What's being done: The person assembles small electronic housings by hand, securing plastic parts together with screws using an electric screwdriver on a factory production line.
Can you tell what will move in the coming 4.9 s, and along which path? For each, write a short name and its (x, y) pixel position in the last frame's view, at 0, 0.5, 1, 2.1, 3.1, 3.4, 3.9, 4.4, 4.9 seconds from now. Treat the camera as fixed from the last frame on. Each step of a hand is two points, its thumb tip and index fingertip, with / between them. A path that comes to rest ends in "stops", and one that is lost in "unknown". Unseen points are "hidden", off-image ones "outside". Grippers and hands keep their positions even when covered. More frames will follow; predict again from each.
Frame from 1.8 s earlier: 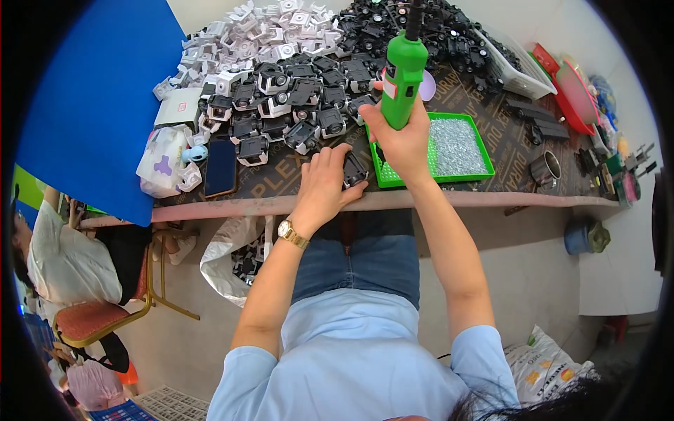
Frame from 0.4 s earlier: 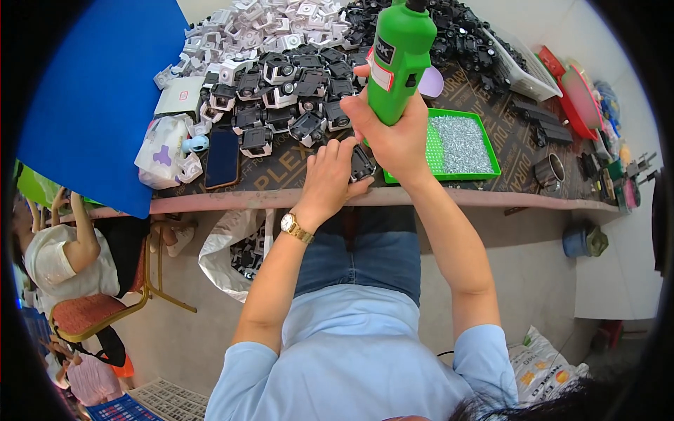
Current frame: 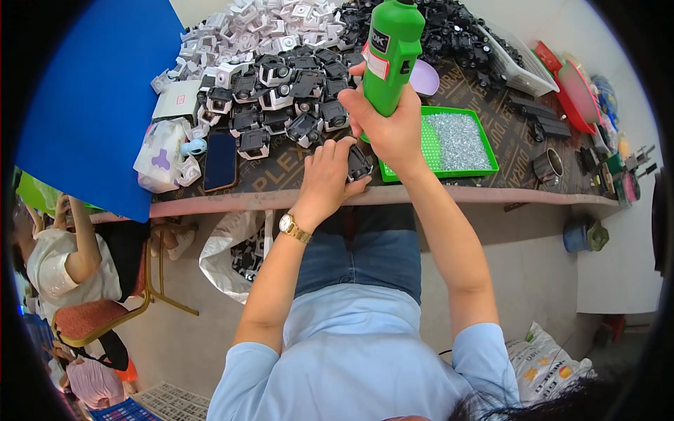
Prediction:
green electric screwdriver: (388, 63) (375, 71) (373, 72) (407, 159) (459, 94) (436, 95) (430, 87) (431, 89) (431, 83)
black and white plastic housing: (356, 164) (355, 166) (356, 167) (334, 248) (247, 268) hidden hidden hidden hidden
black and white plastic housing: (304, 129) (304, 129) (304, 129) (304, 129) (304, 129) (304, 129) (304, 129) (301, 130) (323, 167)
left hand: (362, 180)/(350, 143) (362, 183)/(352, 140) (362, 180)/(348, 144) (287, 236)/(351, 224) (237, 256)/(243, 266) (262, 255)/(246, 259) (256, 253)/(242, 253) (307, 141)/(291, 122) (321, 189)/(308, 159)
right hand: (333, 99)/(350, 70) (327, 108)/(345, 88) (328, 102)/(352, 82) (360, 217)/(375, 158) (408, 101)/(426, 75) (387, 110)/(404, 82) (385, 105)/(401, 83) (383, 107)/(399, 86) (382, 104)/(397, 80)

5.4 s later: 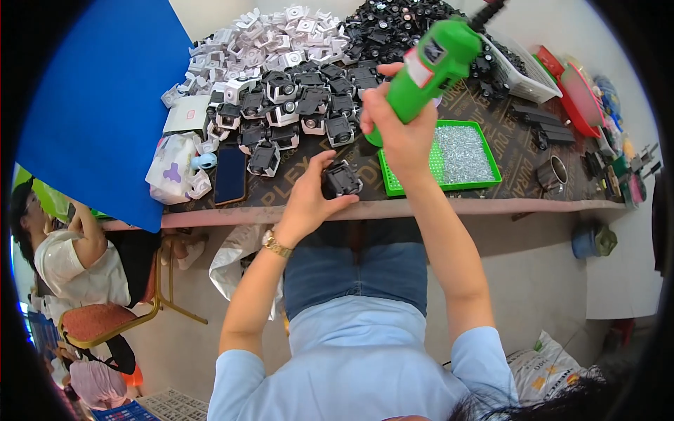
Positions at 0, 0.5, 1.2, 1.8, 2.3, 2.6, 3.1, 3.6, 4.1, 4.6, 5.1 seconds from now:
green electric screwdriver: (424, 74) (385, 77) (416, 78) (411, 83) (409, 78) (397, 74) (344, 84) (341, 79) (448, 93) (439, 101) (448, 84)
black and white plastic housing: (341, 180) (343, 181) (341, 182) (341, 184) (341, 178) (343, 176) (343, 177) (343, 182) (340, 164) (339, 163) (352, 161)
left hand: (354, 199)/(333, 155) (356, 202)/(338, 160) (349, 185)/(341, 164) (345, 181)/(338, 177) (352, 187)/(337, 161) (360, 197)/(341, 156) (360, 202)/(340, 158) (358, 205)/(342, 165) (355, 195)/(330, 155) (354, 194)/(327, 154) (368, 191)/(348, 148)
right hand: (362, 95)/(379, 69) (331, 108)/(346, 80) (353, 97)/(368, 75) (348, 108)/(358, 78) (345, 103)/(358, 74) (339, 105)/(353, 75) (307, 131)/(315, 98) (305, 112)/(333, 94) (406, 109)/(405, 91) (396, 121)/(399, 104) (407, 96)/(410, 73)

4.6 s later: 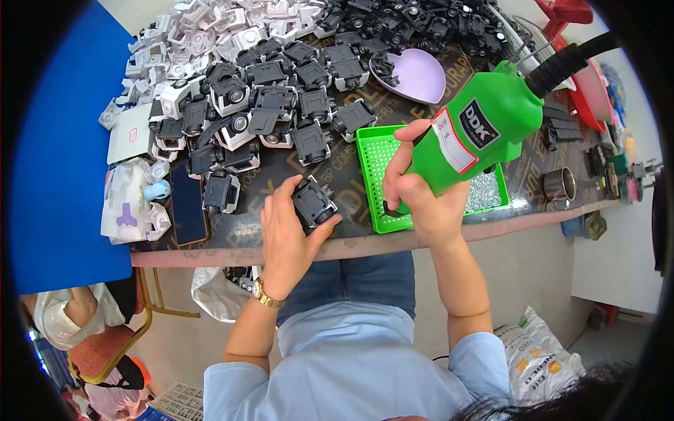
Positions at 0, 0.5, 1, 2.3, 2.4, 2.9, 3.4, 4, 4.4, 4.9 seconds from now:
green electric screwdriver: (463, 140) (504, 160) (422, 139) (485, 200) (480, 198) (470, 185) (386, 136) (365, 124) (371, 115) (486, 167)
black and white plastic housing: (313, 204) (335, 198) (341, 198) (344, 203) (344, 202) (345, 205) stops
left hand: (334, 220)/(298, 176) (352, 217)/(324, 169) (354, 221)/(328, 171) (360, 220)/(322, 178) (359, 219)/(321, 178) (357, 228)/(326, 180) (361, 233)/(335, 178) unknown
right hand: (396, 180)/(399, 127) (428, 187)/(427, 94) (329, 204)/(347, 103) (442, 229)/(447, 142) (438, 228)/(447, 144) (411, 216)/(440, 139) (335, 186)/(356, 71) (297, 172)/(314, 119) (290, 150)/(317, 106) (454, 200)/(444, 120)

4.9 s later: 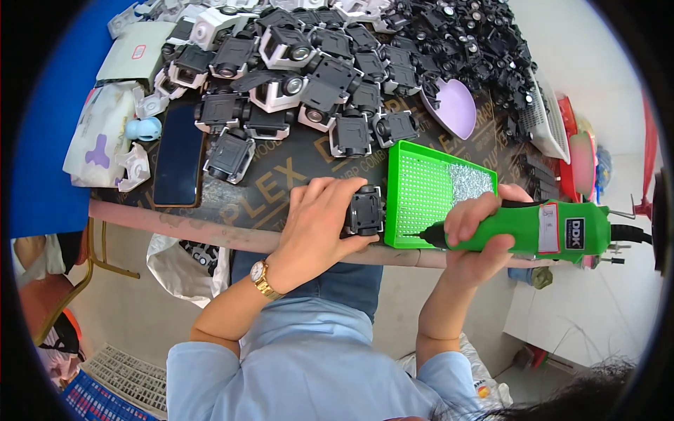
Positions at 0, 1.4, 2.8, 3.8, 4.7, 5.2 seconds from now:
green electric screwdriver: (535, 229) (527, 246) (546, 260) (497, 233) (540, 258) (540, 249)
black and white plastic housing: (363, 212) (369, 211) (311, 185) (400, 243) (203, 255) hidden
left hand: (366, 239)/(363, 182) (365, 240)/(364, 182) (293, 204)/(341, 165) (395, 284)/(362, 250) (192, 253)/(202, 249) (208, 260)/(199, 246)
right hand: (513, 249)/(506, 176) (513, 322)/(509, 190) (558, 287)/(555, 205) (434, 257)/(442, 198) (541, 306)/(517, 241) (527, 290)/(505, 227)

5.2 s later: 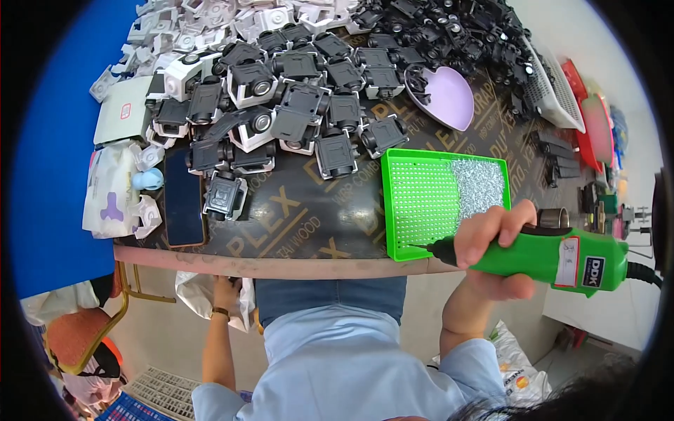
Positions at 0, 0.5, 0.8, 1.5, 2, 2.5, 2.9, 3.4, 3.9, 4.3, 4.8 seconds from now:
green electric screwdriver: (546, 257) (522, 252) (512, 248) (553, 270) (477, 156) (419, 105) (402, 94) (540, 186) (522, 216) (515, 224) (535, 204)
black and white plastic housing: (224, 196) (224, 196) (236, 194) (312, 218) (351, 211) stops
left hand: (237, 279)/(228, 266) (207, 246)/(186, 232) (249, 212)/(222, 182) (303, 237)/(302, 219) (332, 227)/(351, 204) (336, 228)/(357, 206) (337, 225)/(357, 206) (343, 229)/(358, 205) stops
right hand: (527, 307)/(507, 232) (487, 296)/(474, 224) (479, 290)/(485, 177) (531, 342)/(546, 190) (405, 227)/(388, 66) (310, 176)/(330, 85) (305, 156)/(322, 117) (481, 183)/(476, 101) (480, 240)/(476, 165) (463, 254)/(466, 174) (539, 267)/(495, 116)

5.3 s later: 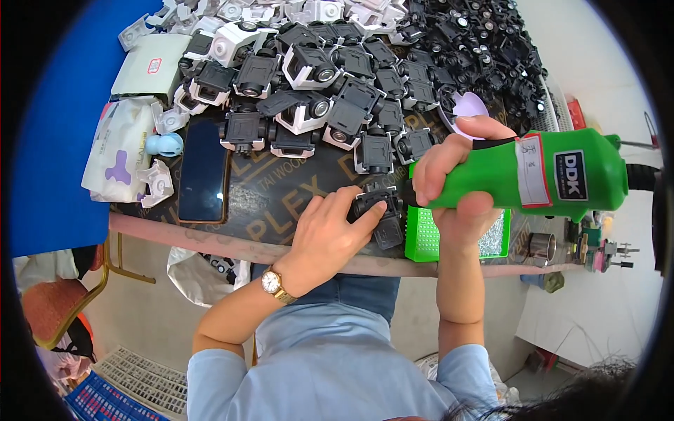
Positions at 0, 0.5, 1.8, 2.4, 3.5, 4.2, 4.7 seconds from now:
green electric screwdriver: (521, 174) (497, 150) (530, 227) (550, 226) (519, 173) (534, 234) (541, 245)
right hand: (479, 211)/(461, 107) (408, 164)/(433, 131) (485, 235)/(495, 189) (540, 250)/(518, 152) (470, 168)/(481, 139) (502, 230)/(505, 185) (517, 253)/(518, 192)

